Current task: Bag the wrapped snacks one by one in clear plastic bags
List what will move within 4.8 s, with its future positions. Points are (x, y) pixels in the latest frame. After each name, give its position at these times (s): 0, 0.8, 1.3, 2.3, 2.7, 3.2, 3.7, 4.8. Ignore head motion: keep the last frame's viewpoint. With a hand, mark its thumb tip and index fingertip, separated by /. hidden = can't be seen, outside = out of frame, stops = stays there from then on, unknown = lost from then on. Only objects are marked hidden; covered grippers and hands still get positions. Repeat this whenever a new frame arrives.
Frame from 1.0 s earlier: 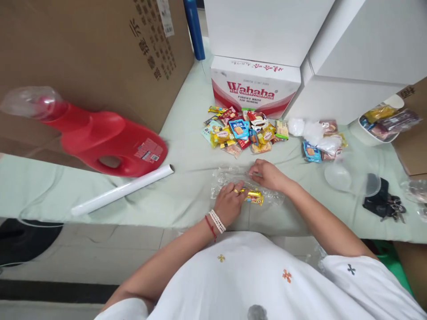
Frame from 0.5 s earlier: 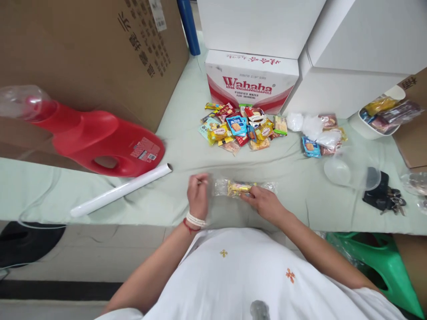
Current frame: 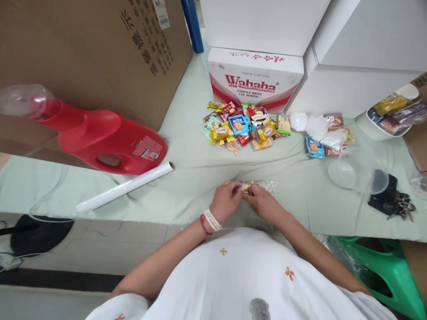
yellow snack bar packet: (246, 188) (243, 180) (261, 181) (367, 164) (345, 173) (349, 171) (349, 171) hidden
clear plastic bag: (252, 188) (241, 180) (261, 181) (365, 164) (344, 172) (348, 171) (348, 171) hidden
blue cracker packet in plastic: (315, 148) (315, 148) (315, 148) (315, 148) (315, 148) (310, 141) (311, 161) (352, 169)
left hand: (238, 189)/(240, 189) (240, 184)/(238, 174) (265, 198)/(268, 195) (247, 188)/(250, 173) (232, 195)/(234, 181) (230, 192)/(230, 190) stops
right hand: (248, 198)/(238, 198) (246, 188)/(241, 187) (271, 187)/(266, 181) (362, 172)/(368, 162) (345, 167)/(344, 169) (312, 145)/(318, 146) (317, 158)/(316, 155) unknown

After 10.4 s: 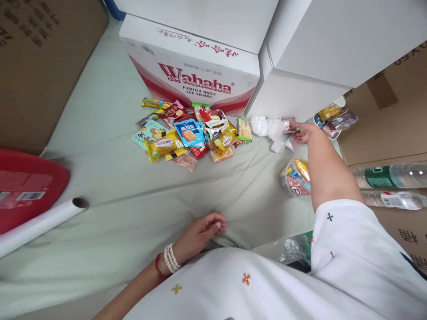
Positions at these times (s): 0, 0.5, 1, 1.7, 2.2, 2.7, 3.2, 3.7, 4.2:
reddish-brown snack packet in plastic: (297, 186) (297, 186) (297, 186) (297, 186) (302, 151) (298, 139) stops
yellow cake packet in plastic: (302, 170) (302, 170) (302, 170) (302, 170) (312, 137) (307, 127) stops
brown snack packet in plastic: (289, 126) (331, 109) (326, 139) (318, 185) (322, 150) (319, 141) stops
clear plastic bowl: (298, 180) (298, 180) (298, 180) (301, 179) (306, 147) (301, 138) stops
pile of folded plastic bags: (269, 129) (269, 129) (269, 129) (266, 128) (261, 132) (261, 139) stops
clear plastic bag: hidden hidden hidden hidden hidden (249, 190) (233, 196) (222, 214) (228, 207)
left hand: (223, 223)/(225, 226) (225, 224)/(225, 226) (229, 219)/(227, 223) (292, 148)/(303, 143) (274, 156)/(273, 159) (250, 182)/(244, 189) (217, 200)/(212, 202) (201, 210)/(200, 208) (225, 216)/(224, 214)
right hand: (294, 115)/(293, 117) (335, 111)/(333, 105) unknown

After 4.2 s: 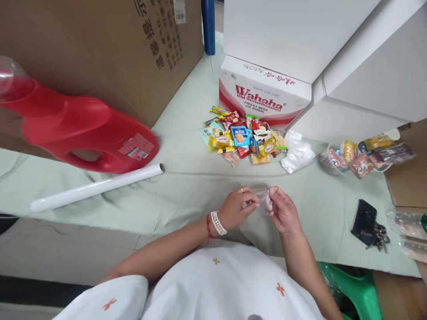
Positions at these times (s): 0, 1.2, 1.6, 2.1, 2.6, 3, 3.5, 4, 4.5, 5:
clear plastic bag: (264, 200) (245, 190) (255, 191) (246, 199) (243, 221) (246, 201) (247, 199) (254, 200) (245, 201) (245, 201)
left hand: (261, 206)/(259, 205) (223, 179)/(220, 191) (259, 209)/(252, 204) (226, 183)/(227, 185) (243, 200)/(239, 206) (198, 179)/(199, 187) (203, 227)/(214, 222) (238, 200)/(246, 190) (222, 218)/(226, 192) (222, 218)/(226, 192)
right hand: (271, 191)/(270, 196) (261, 192)/(261, 197) (264, 197)/(261, 202) (295, 203)/(292, 208) (256, 195)/(256, 193) (297, 194)/(298, 195) (290, 229)/(288, 227) (268, 199)/(262, 188) (293, 158)/(292, 154) (274, 139)/(280, 137)

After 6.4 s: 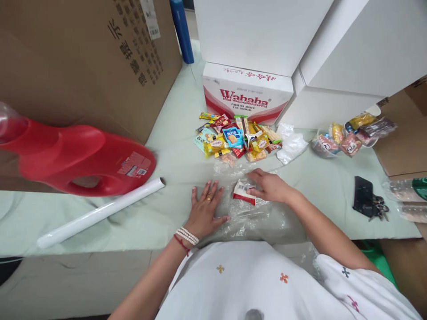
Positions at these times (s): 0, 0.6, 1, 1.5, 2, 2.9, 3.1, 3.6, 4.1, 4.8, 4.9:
clear plastic bag: (248, 203) (248, 203) (250, 193) (251, 188) (251, 191) (247, 196) (246, 196) (243, 197) (252, 193) (246, 192) (244, 193)
left hand: (228, 215)/(225, 189) (223, 233)/(229, 209) (223, 204)/(224, 207) (229, 192)/(234, 185) (244, 201)/(250, 194) (235, 200)/(244, 197) (216, 179)/(219, 176) (222, 198)/(223, 196) (244, 197)/(251, 186) (247, 194)/(245, 189) (247, 195)/(245, 187)
right hand: (248, 195)/(243, 179) (254, 213)/(247, 196) (276, 215)/(271, 216) (260, 172)/(257, 162) (258, 178)/(254, 177) (253, 205)/(241, 201) (253, 208)/(238, 203) (253, 208)/(240, 208) (261, 208)/(252, 199) (255, 193)/(247, 191) (254, 193)/(247, 190)

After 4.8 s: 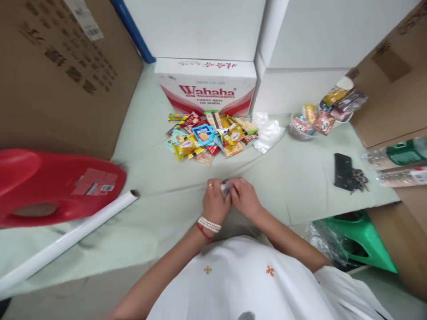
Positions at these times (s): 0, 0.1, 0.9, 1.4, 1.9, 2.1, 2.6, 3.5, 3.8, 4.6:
clear plastic bag: (225, 188) (223, 190) (277, 138) (302, 114) stops
red and white snack packet: (225, 188) (223, 190) (278, 138) (302, 114) stops
clear plastic bag: hidden hidden hidden hidden hidden (276, 139) (272, 153) (242, 204) (236, 201) (206, 197)
left hand: (227, 190)/(225, 186) (227, 191)/(223, 184) (211, 216)/(210, 198) (206, 223)/(205, 209) (201, 222)/(202, 217) (199, 222)/(201, 218) (198, 224)/(201, 222) (234, 212)/(237, 212) (219, 209)/(218, 214) (191, 202)/(191, 206)

